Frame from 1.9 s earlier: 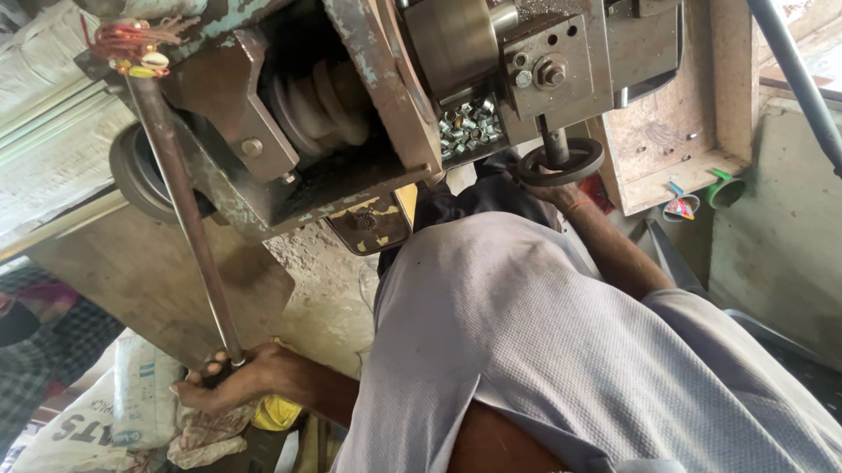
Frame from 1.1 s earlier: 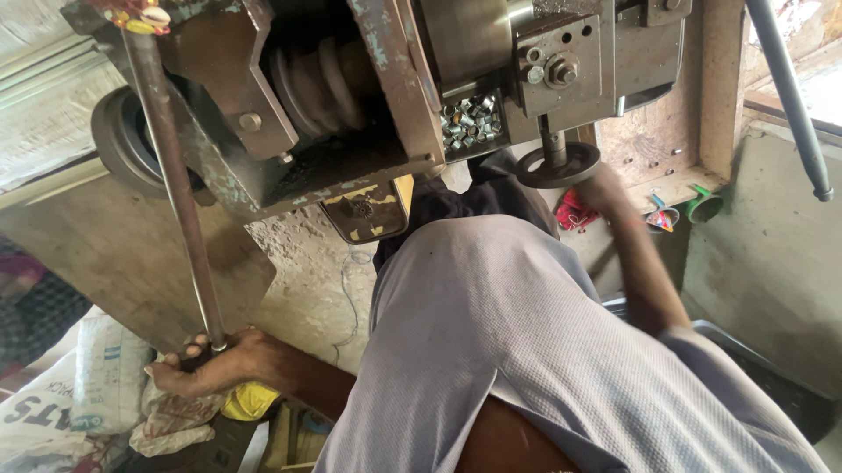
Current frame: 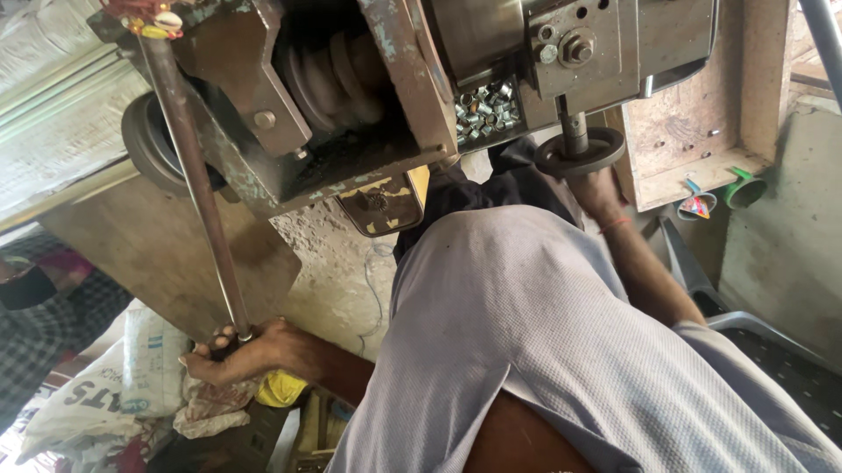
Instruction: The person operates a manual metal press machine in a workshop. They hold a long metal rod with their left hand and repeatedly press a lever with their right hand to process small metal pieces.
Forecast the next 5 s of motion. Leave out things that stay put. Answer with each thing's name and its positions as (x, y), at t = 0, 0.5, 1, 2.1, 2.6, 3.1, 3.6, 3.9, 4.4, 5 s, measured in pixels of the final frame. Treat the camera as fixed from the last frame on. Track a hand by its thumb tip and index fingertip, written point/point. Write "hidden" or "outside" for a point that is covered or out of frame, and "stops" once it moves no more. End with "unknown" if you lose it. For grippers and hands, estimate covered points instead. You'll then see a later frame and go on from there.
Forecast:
left hand: (182, 360)/(208, 352) (185, 360)/(209, 350) (188, 358)/(217, 351) (183, 361)/(202, 352) (182, 366)/(203, 353) (176, 361)/(196, 352) (202, 360)/(223, 349) (176, 362)/(193, 354) stops
right hand: (561, 154)/(556, 155) (605, 159)/(570, 174) (637, 158)/(588, 173) (648, 151)/(599, 183) (543, 174)/(546, 181) (549, 188)/(547, 194) (534, 170)/(528, 162) (576, 180)/(562, 183) (583, 163)/(565, 181) (646, 136)/(610, 178)

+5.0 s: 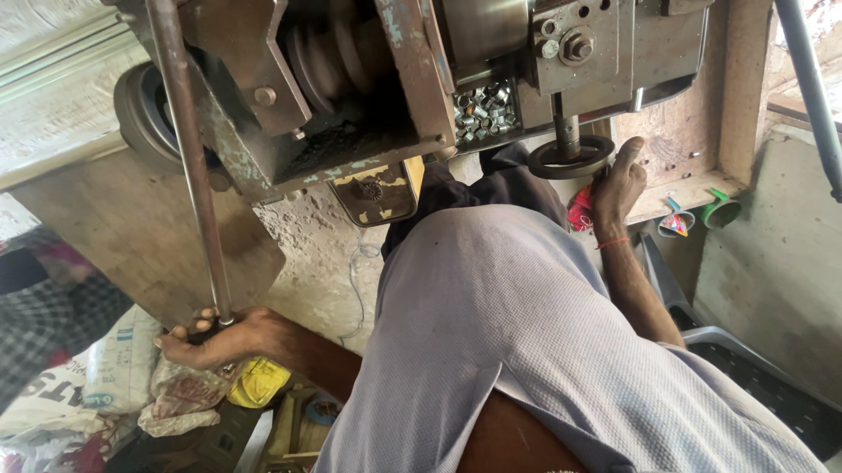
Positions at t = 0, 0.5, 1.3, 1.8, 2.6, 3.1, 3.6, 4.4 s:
right hand: (645, 142)/(607, 183) (590, 154)/(580, 162) (563, 176)/(566, 154) (602, 163)/(573, 177) (601, 167)/(574, 188) (568, 187)/(560, 188) (534, 179)/(534, 185) (635, 149)/(589, 170)

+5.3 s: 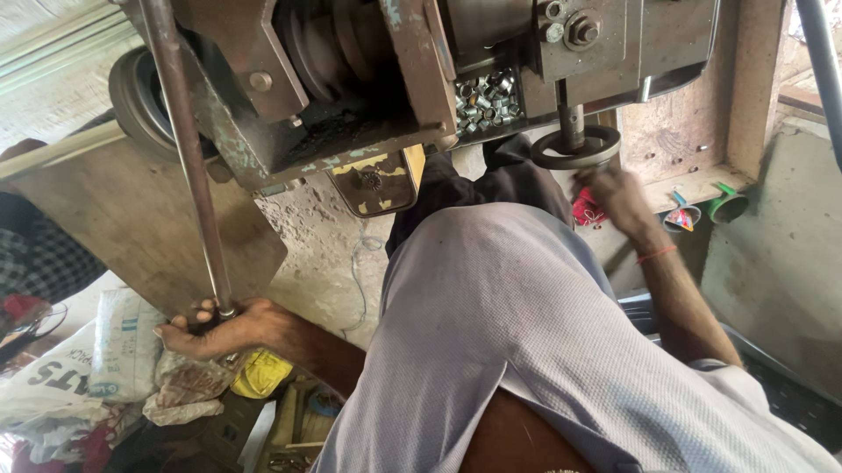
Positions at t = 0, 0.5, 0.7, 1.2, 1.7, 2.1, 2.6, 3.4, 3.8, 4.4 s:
right hand: (591, 162)/(573, 173) (548, 173)/(540, 166) (583, 159)/(575, 144) (635, 142)/(595, 141) (642, 139)/(610, 177) (582, 146)/(576, 148) (561, 150)/(559, 147) (624, 143)/(589, 147) (646, 129)/(608, 158) (601, 155)/(593, 158)

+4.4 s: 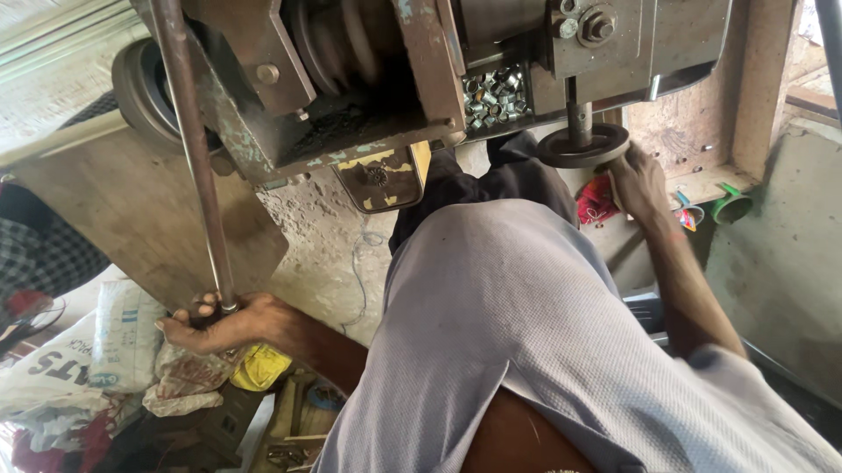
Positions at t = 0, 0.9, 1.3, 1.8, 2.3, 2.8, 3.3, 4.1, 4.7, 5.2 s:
left hand: (160, 326)/(183, 319) (161, 328)/(183, 319) (166, 324)/(186, 319) (168, 324)/(188, 315) (163, 325)/(186, 315) (161, 324)/(179, 315) (163, 322)/(184, 316) (163, 326)/(184, 317) (178, 324)/(195, 314) (164, 323)/(181, 315)
right hand: (612, 155)/(603, 158) (570, 156)/(573, 147) (655, 137)/(608, 138) (603, 153)/(580, 177) (578, 179)/(570, 181) (544, 167)/(546, 180) (589, 147)/(572, 167) (555, 162)/(556, 168) (580, 161)/(571, 151) (602, 156)/(597, 140)

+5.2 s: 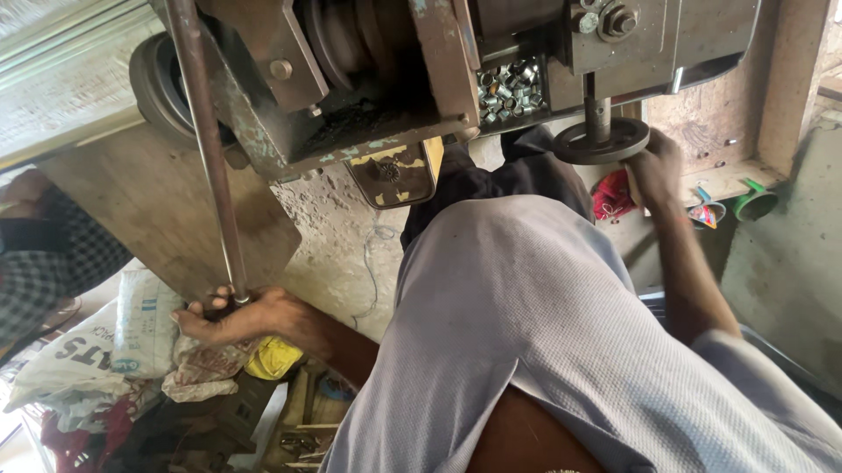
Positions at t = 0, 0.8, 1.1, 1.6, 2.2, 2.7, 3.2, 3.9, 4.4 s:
right hand: (616, 150)/(611, 133) (683, 123)/(628, 142) (560, 158)/(555, 166) (573, 166)/(571, 155) (610, 144)/(604, 130) (671, 133)/(622, 136) (580, 152)/(577, 179) (586, 144)/(577, 131) (591, 147)/(587, 142)

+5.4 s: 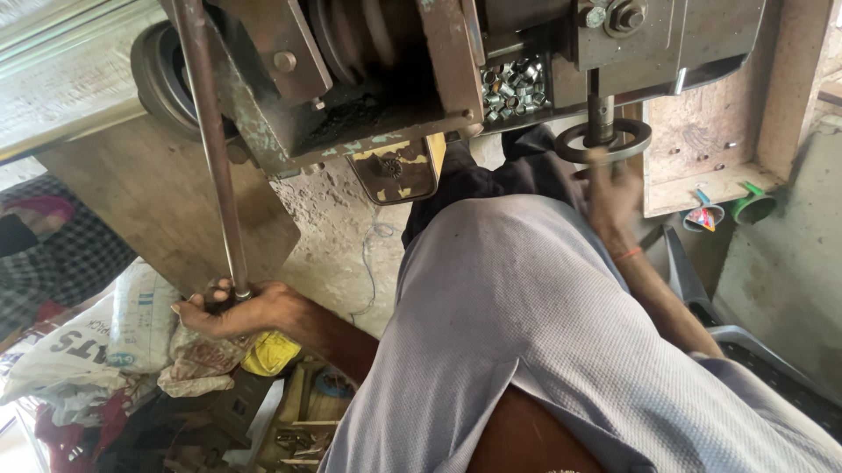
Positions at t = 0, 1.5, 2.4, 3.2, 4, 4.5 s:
right hand: (594, 151)/(585, 167) (639, 136)/(605, 145) (606, 137)/(598, 140) (602, 158)/(588, 155) (678, 128)/(628, 154) (578, 151)/(575, 163)

